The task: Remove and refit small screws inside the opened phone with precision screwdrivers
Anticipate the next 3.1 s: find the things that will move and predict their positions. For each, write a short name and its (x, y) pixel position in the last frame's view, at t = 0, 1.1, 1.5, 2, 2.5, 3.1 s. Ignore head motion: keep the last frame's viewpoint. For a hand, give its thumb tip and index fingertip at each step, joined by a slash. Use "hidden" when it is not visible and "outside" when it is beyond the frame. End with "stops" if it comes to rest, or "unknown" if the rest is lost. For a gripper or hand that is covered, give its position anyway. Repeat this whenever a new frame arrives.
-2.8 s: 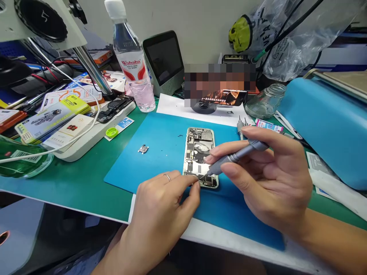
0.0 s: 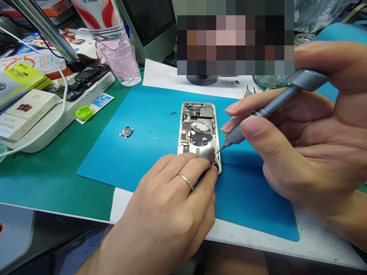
gray precision screwdriver: (272, 108) (255, 121) (250, 124) (249, 127) (256, 135) hidden

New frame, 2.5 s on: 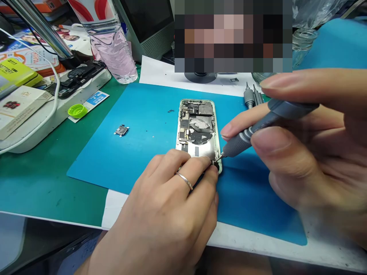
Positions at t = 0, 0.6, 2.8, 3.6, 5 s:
gray precision screwdriver: (264, 126) hidden (258, 123) (291, 71) (265, 98)
left hand: (213, 186)/(220, 170) (212, 187)/(221, 170) (204, 187)/(225, 175) (203, 177)/(221, 168) (196, 167)/(206, 151)

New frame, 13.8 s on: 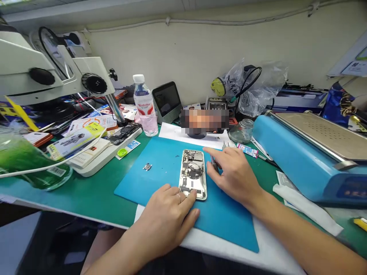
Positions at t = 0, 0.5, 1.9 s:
gray precision screwdriver: (214, 162) (210, 159) (209, 174)
left hand: (195, 206)/(198, 194) (192, 208)/(188, 195) (194, 197)/(191, 182)
right hand: (208, 159)/(202, 150) (200, 161)/(201, 151) (218, 171)/(221, 158)

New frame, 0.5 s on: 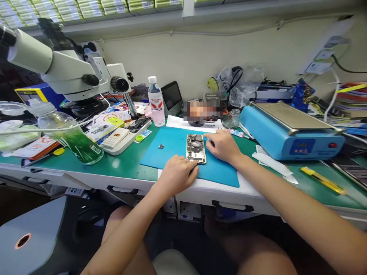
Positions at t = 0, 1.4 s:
left hand: (198, 171)/(194, 164) (199, 163)/(196, 154)
right hand: (202, 141)/(202, 134) (215, 143)/(217, 134)

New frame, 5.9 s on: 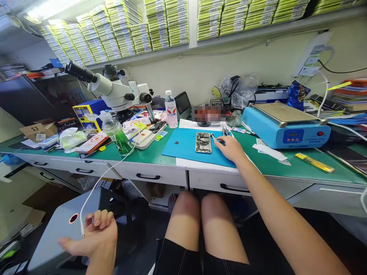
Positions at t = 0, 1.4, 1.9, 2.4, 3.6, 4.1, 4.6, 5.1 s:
white charging cable: (109, 170) (137, 154) stops

